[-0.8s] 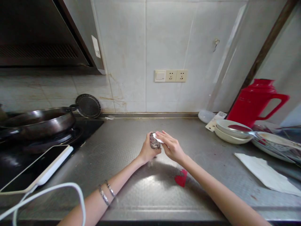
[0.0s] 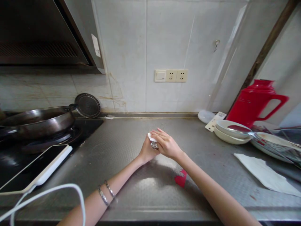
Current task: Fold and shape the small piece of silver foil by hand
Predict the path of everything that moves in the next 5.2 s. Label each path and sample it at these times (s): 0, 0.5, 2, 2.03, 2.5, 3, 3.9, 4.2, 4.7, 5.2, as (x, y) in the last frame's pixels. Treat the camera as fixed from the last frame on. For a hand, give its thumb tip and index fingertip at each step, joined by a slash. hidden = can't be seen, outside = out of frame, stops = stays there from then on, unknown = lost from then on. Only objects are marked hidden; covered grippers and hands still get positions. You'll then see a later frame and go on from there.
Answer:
small shiny silver squarish object: (154, 143) (154, 142) hidden hidden (153, 137) (156, 137) (156, 138) (153, 137) (154, 136) (156, 137)
small folded white tissue: (152, 137) (155, 139) (154, 145) (154, 144) (157, 141) (151, 147) (162, 137) (156, 141) (160, 133) (161, 134)
right hand: (157, 141)/(149, 138) (161, 144)/(152, 139) (161, 150)/(151, 145) (161, 149)/(152, 144) (163, 145)/(154, 139) (160, 149)/(149, 145) (168, 141)/(158, 135) (164, 145)/(154, 140) (162, 140)/(157, 131) (156, 147)/(157, 129)

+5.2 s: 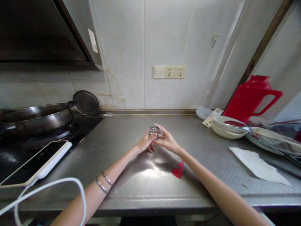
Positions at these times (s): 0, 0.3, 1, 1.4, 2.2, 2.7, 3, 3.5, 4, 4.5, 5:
small shiny silver squarish object: (154, 132) (154, 134) (155, 137) (156, 139) (155, 138) stops
small folded white tissue: (159, 129) (159, 131) (159, 129) (156, 132) (156, 135) (156, 135) (161, 131) (156, 134) (151, 142) (158, 133) (160, 133)
left hand: (157, 133)/(156, 131) (160, 149)/(149, 123) (162, 147)/(155, 130) (160, 147)/(156, 129) (161, 146)/(155, 130) (162, 145)/(154, 130) (162, 146)/(155, 130) (163, 145)/(157, 130) (160, 144)/(154, 130) (163, 144)/(157, 130) (163, 143)/(157, 131)
right hand: (154, 141)/(155, 125) (153, 139)/(153, 127) (160, 131)/(155, 129) (161, 135)/(152, 132) (162, 138)/(152, 133) (162, 139)/(152, 134) (163, 134)/(156, 130) (162, 137)/(153, 134) (158, 144)/(148, 141) (164, 138)/(154, 132) (164, 137)/(156, 132)

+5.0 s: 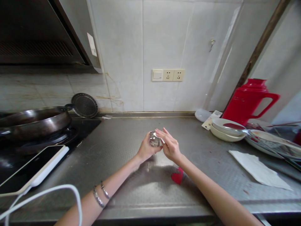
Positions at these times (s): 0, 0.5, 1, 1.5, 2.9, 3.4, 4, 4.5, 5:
left hand: (162, 147)/(156, 135) (162, 146)/(156, 134) (161, 144)/(155, 134) (160, 142)/(155, 133) (158, 143)/(155, 133) (159, 148)/(153, 132) stops
right hand: (163, 141)/(154, 136) (165, 139)/(154, 135) (164, 139)/(154, 135) (163, 140)/(154, 136) (153, 146)/(154, 129) (152, 143)/(151, 134) (158, 135)/(154, 131) (160, 136)/(155, 134) (162, 137)/(156, 133)

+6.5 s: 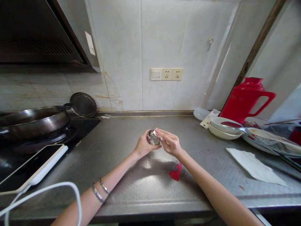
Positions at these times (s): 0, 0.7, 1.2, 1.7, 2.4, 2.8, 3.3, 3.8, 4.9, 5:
small folded white tissue: (157, 134) (162, 128) (159, 131) (161, 131) (161, 128) (162, 127) (153, 133) (153, 133) (150, 140) (152, 138)
left hand: (162, 146)/(155, 134) (162, 147)/(155, 134) (161, 146)/(155, 135) (161, 146)/(154, 135) (161, 145)/(153, 134) (160, 145)/(153, 133) (157, 139)/(153, 132) (158, 141)/(154, 135) (158, 147)/(156, 136) (159, 146)/(155, 136)
right hand: (161, 140)/(153, 135) (166, 125)/(163, 123) (163, 128)/(160, 124) (164, 131)/(159, 122) (160, 130)/(161, 127) (161, 129)/(162, 124) (159, 138)/(151, 135) (162, 138)/(152, 133) (158, 142)/(149, 142) (159, 140)/(150, 140)

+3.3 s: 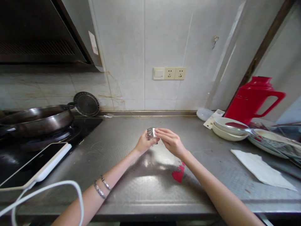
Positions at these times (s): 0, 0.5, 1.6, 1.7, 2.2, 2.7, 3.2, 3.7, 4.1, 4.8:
small shiny silver squarish object: (151, 134) (152, 133) (154, 137) (154, 137) (153, 135) (155, 135) (155, 137) (152, 136) (153, 139) (154, 141)
small folded white tissue: (155, 132) (155, 133) (153, 140) (154, 137) (155, 130) (157, 129) (158, 130) (155, 128) (156, 131) (155, 135)
left hand: (160, 139)/(155, 132) (161, 140)/(157, 135) (161, 147)/(158, 136) (161, 146)/(157, 135) (159, 139)/(157, 136) (160, 141)/(160, 136) (162, 147)/(155, 130) (159, 144)/(150, 129) (164, 149)/(152, 131) (160, 149)/(153, 133)
right hand: (161, 138)/(153, 135) (164, 138)/(155, 133) (160, 142)/(151, 142) (162, 140)/(153, 140) (160, 142)/(154, 130) (153, 146)/(155, 129) (153, 140)/(154, 131) (156, 136)/(154, 129) (156, 135)/(155, 132) (160, 139)/(153, 135)

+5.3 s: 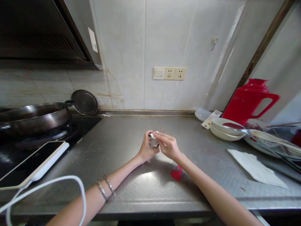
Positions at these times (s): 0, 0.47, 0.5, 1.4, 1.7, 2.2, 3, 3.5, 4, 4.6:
small folded white tissue: (154, 136) (155, 135) (154, 135) (155, 134) (157, 132) (153, 136) (152, 138) (158, 130) (155, 128) (159, 131)
left hand: (160, 149)/(153, 133) (161, 149)/(154, 133) (161, 149)/(154, 133) (161, 143)/(155, 133) (161, 141)/(155, 135) (163, 147)/(158, 134) (163, 147)/(158, 135) (162, 143)/(155, 131) (160, 137)/(156, 131) (161, 147)/(153, 128)
right hand: (158, 140)/(151, 136) (159, 140)/(152, 136) (159, 140)/(152, 137) (160, 140)/(153, 137) (162, 139)/(155, 135) (159, 141)/(152, 137) (158, 141)/(151, 140) (160, 131)/(157, 132) (153, 147)/(154, 129) (154, 138)/(152, 132)

